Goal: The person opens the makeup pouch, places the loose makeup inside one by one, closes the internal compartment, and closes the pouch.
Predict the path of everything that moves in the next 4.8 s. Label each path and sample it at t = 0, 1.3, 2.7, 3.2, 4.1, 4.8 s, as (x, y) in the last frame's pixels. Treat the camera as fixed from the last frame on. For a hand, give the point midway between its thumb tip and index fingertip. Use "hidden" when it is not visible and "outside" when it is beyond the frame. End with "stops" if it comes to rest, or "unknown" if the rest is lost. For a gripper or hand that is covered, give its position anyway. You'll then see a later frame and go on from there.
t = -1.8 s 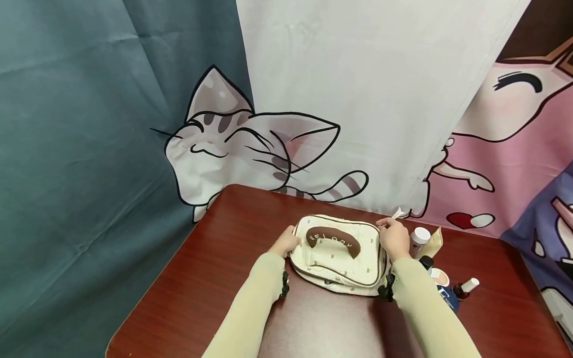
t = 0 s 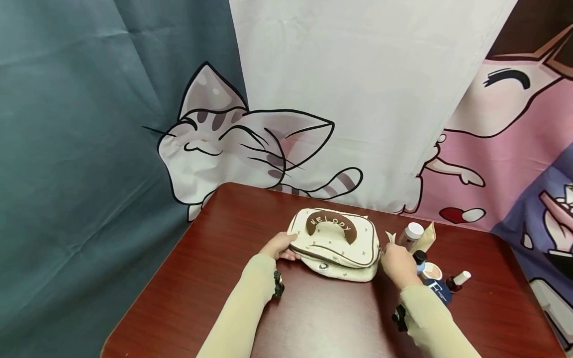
left hand: (298, 240) (346, 211) (350, 215) (349, 210) stops
right hand: (389, 257) (387, 255) (385, 256) (372, 264) (347, 268) (332, 268)

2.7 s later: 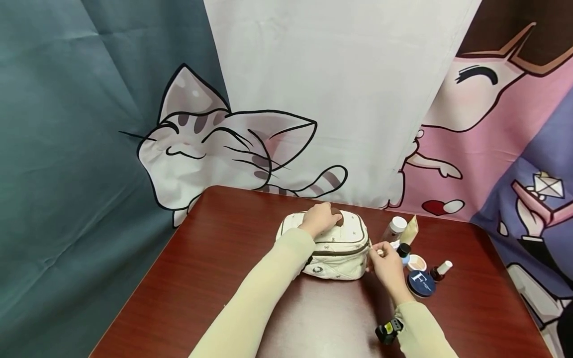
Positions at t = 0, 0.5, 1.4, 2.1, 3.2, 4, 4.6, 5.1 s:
left hand: (336, 213) (335, 207) (336, 206) (336, 205) (306, 214) (320, 267) (324, 260) (326, 259)
right hand: (371, 252) (359, 259) (334, 265) (320, 266) (350, 226) (349, 217) (347, 219) (337, 230)

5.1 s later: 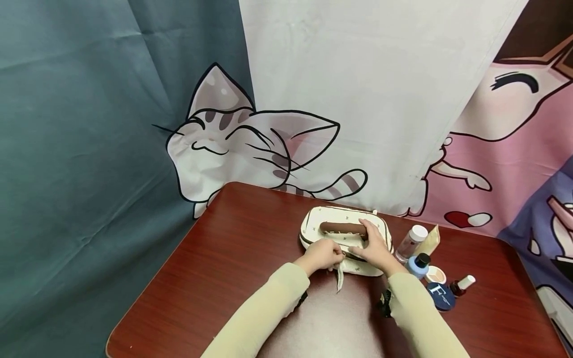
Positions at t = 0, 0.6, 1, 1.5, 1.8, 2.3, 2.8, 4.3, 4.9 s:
left hand: (341, 261) (340, 259) (325, 253) (314, 247) (305, 240) (303, 239) (297, 237) (315, 210) (325, 211)
right hand: (354, 234) (359, 255) (360, 253) (362, 253) (364, 252) (330, 250) (329, 248) (334, 271) (327, 275)

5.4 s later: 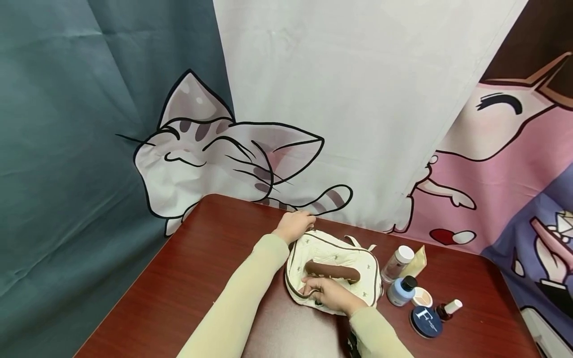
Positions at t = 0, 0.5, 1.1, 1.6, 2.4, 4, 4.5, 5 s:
small brown bottle with white cap: (449, 310) (449, 310) (449, 310) (449, 310) (449, 310) (449, 310) (450, 307) (460, 286)
left hand: (312, 229) (294, 230) (287, 258) (285, 254) (298, 212) (290, 228) (289, 230) (291, 222)
right hand: (307, 300) (317, 298) (363, 300) (367, 276) (379, 222) (453, 286) (447, 310) (462, 281)

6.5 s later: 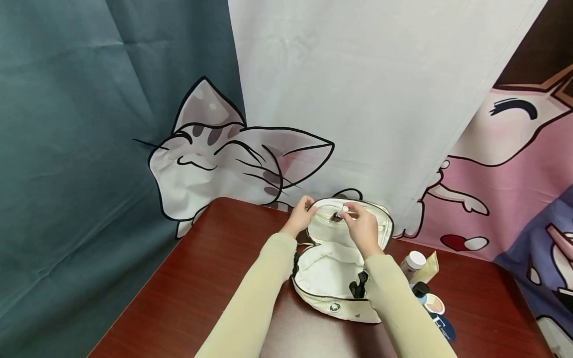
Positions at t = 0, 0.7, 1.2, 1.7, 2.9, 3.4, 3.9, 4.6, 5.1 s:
small brown bottle with white cap: (340, 213) (330, 220) (323, 227) (320, 233) stops
round navy compact with letter F: (443, 330) (443, 330) (443, 330) (443, 330) hidden (438, 325) (460, 295) (427, 231) (395, 225)
right hand: (342, 210) (334, 216) (328, 225) (326, 232) unknown

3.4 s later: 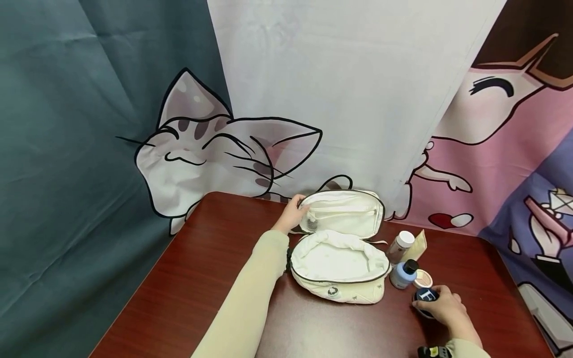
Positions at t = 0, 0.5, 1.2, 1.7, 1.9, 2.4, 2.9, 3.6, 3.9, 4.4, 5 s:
round navy compact with letter F: (427, 300) (446, 271) (413, 212) (383, 209) (374, 209) (352, 208) (342, 210) (331, 216) (329, 217) (326, 221) (326, 225)
right hand: (425, 298) (446, 263) (412, 207) (379, 203) (373, 201) (359, 207) (348, 210) (337, 215) (335, 217) (332, 221) (331, 224)

